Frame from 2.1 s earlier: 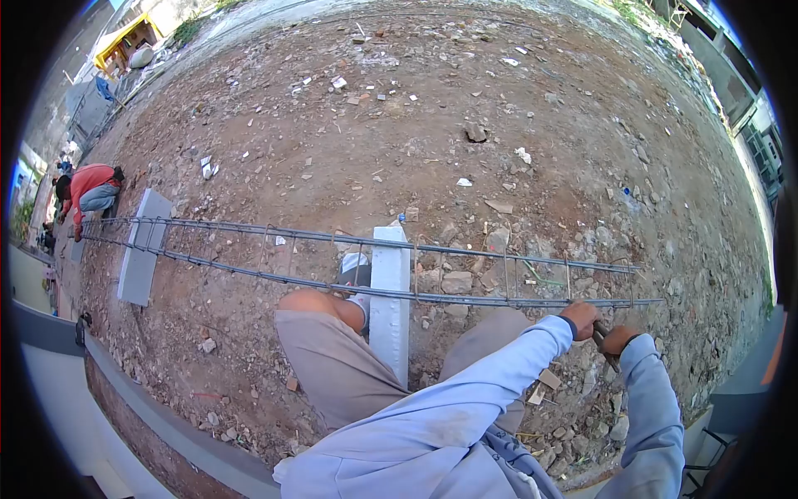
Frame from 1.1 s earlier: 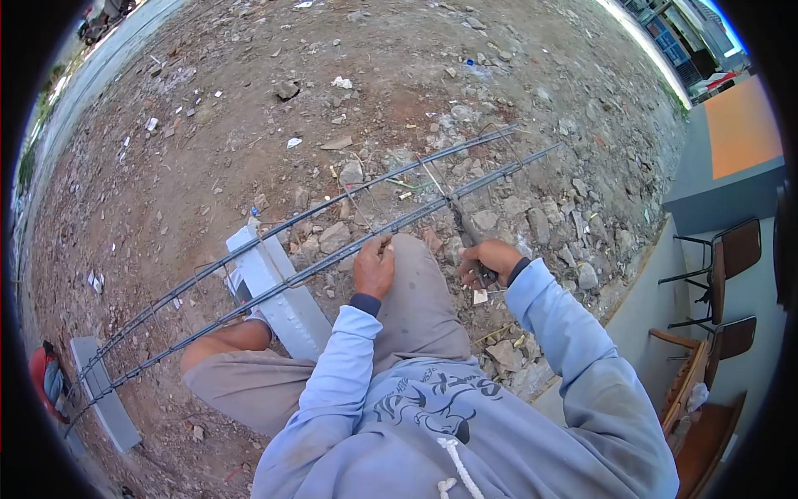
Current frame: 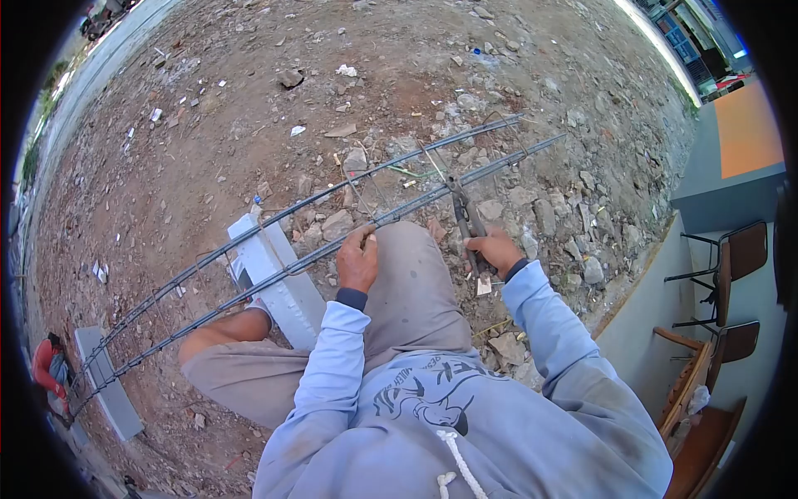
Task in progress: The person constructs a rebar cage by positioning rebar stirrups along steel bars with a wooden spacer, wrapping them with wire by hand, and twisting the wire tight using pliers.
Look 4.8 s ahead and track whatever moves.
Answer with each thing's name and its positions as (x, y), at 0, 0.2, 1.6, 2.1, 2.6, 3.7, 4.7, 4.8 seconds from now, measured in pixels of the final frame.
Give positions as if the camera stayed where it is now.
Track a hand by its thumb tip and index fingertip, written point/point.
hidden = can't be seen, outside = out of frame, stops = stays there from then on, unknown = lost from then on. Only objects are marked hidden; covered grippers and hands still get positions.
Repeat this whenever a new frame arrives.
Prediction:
dark metal pliers: (468, 222) (470, 221) hidden hidden hidden hidden (451, 281) (451, 281)
left hand: (371, 238)/(370, 229) (364, 246)/(365, 238) (265, 384)/(262, 380) (270, 396)/(272, 398) (198, 372)/(204, 366) unknown
right hand: (470, 234)/(471, 233) (460, 243)/(462, 242) (457, 237)/(460, 235) (415, 248)/(422, 239) (212, 346)/(213, 334) unknown

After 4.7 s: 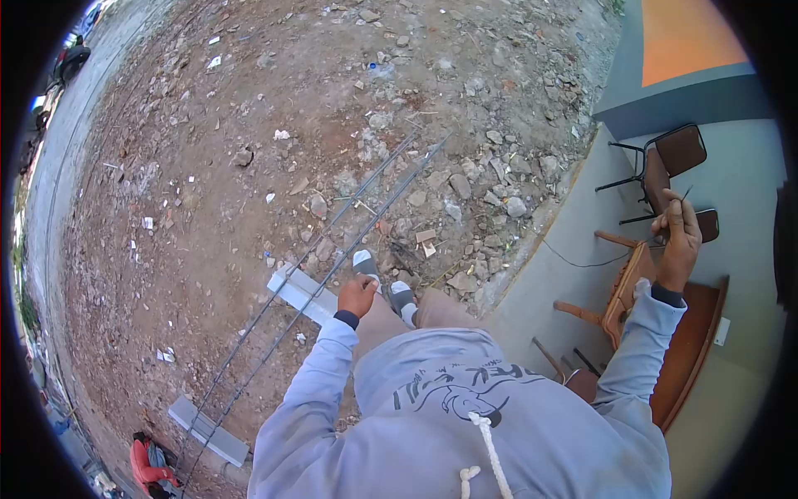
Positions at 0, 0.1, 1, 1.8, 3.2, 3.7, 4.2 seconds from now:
length of thin tie wire: (598, 262) (569, 266) hidden (427, 190) (431, 196) (422, 183) (421, 183)
rectangular steel stirrup: hidden hidden hidden (403, 159) (396, 173) (391, 170) (398, 177)
left hand: (374, 281)/(371, 279) (372, 278)/(370, 277) (457, 297)/(452, 302) (405, 183)/(402, 185) (416, 179)/(402, 185) stops
right hand: (677, 201)/(665, 192) (590, 197)/(583, 197) (486, 202)/(485, 203) (421, 168)/(424, 172) (425, 180)/(426, 184) (431, 185)/(428, 186) (429, 188)/(425, 186)

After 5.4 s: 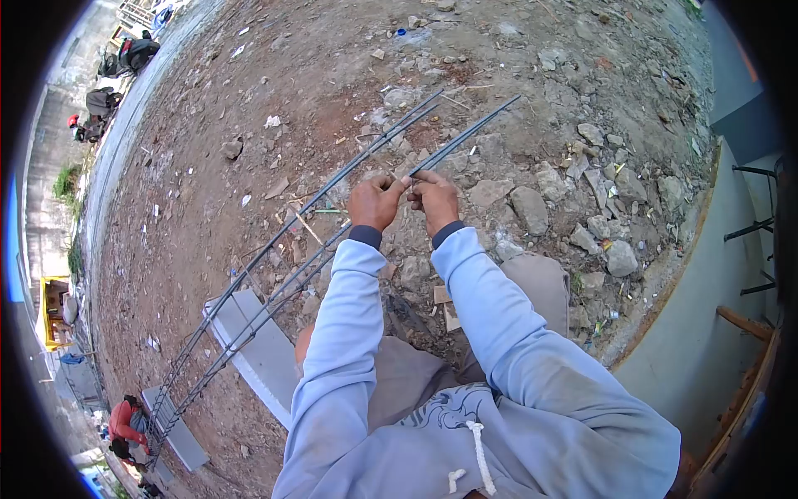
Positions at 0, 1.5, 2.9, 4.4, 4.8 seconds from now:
length of thin tie wire: (410, 182) (409, 183) (404, 181) (403, 167) (403, 172)
rectangular steel stirrup: (384, 170) (380, 159) (382, 161) (390, 150) (388, 154)
left hand: (405, 181)/(390, 195) (407, 179)/(403, 180) (402, 177)/(402, 171) (392, 158)/(380, 158) (392, 162)/(376, 159)

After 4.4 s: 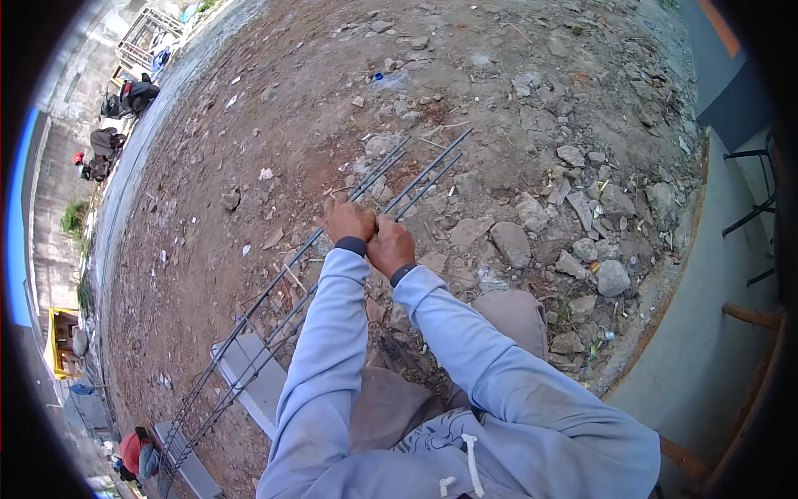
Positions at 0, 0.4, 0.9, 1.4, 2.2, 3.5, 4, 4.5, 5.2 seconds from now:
length of thin tie wire: (377, 220) (377, 225) (373, 222) (370, 231) stops
rectangular steel stirrup: (365, 203) (363, 208) (361, 204) (350, 213) (353, 216) (351, 212) stops
left hand: (367, 212)/(358, 211) (367, 216)/(353, 213) (364, 212)/(355, 210) (361, 227)/(357, 227) (362, 234)/(361, 230) (369, 237)/(375, 236) (370, 238)/(377, 236) (359, 235)/(379, 236) (360, 234)/(370, 230)

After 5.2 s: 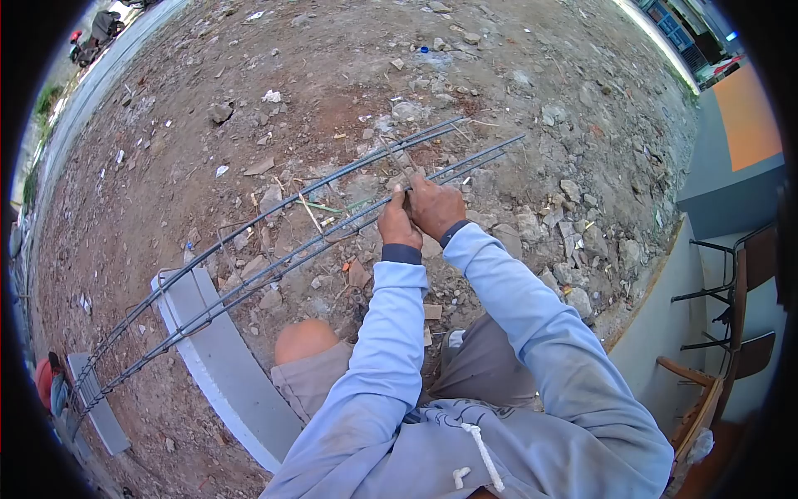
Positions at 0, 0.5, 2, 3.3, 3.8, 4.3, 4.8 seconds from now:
length of thin tie wire: (407, 192) (406, 193) (402, 189) (409, 185) (420, 185) (418, 188) (434, 205)
rectangular steel stirrup: (407, 157) (407, 155) (392, 159) (388, 159) (404, 162) stops
left hand: (393, 188)/(404, 188) (391, 189)/(406, 186) (393, 191)/(406, 186) (400, 191)/(409, 190) (409, 184)/(412, 182) stops
right hand: (411, 197)/(419, 188) (412, 192)/(418, 186) (403, 189)/(413, 182) (406, 167)/(406, 163) (429, 181)/(430, 179) (418, 191)/(421, 196) (437, 242)/(435, 251)

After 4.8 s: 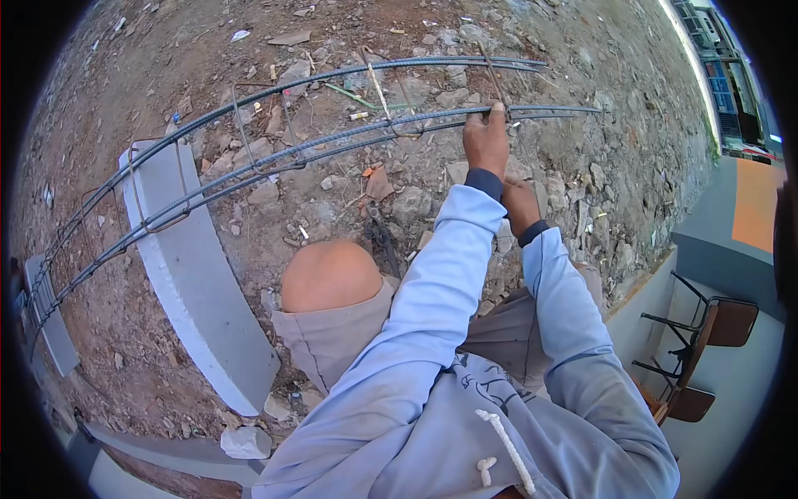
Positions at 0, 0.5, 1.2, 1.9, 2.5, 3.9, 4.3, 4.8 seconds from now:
dark metal pliers: (380, 243) (380, 233) (539, 223) (569, 93) (535, 64) (507, 78) (537, 93) (529, 94)
length of thin tie wire: (509, 137) (502, 179) (493, 176) (480, 180) (480, 173) (579, 177) (574, 159) (588, 160)
left hand: (496, 105)/(493, 108) (503, 123)/(519, 135) (492, 113)/(505, 117) (486, 108)/(502, 111) (483, 108)/(500, 113) (535, 88)/(545, 93) (543, 90)/(553, 96) (526, 89)/(561, 96)
right hand: (494, 177)/(484, 184) (368, 257)/(393, 238) (534, 232)/(524, 218) (594, 110)/(559, 77) (557, 67)/(516, 40) (518, 70)/(529, 39) (603, 115)/(578, 64) (612, 131)/(603, 103)

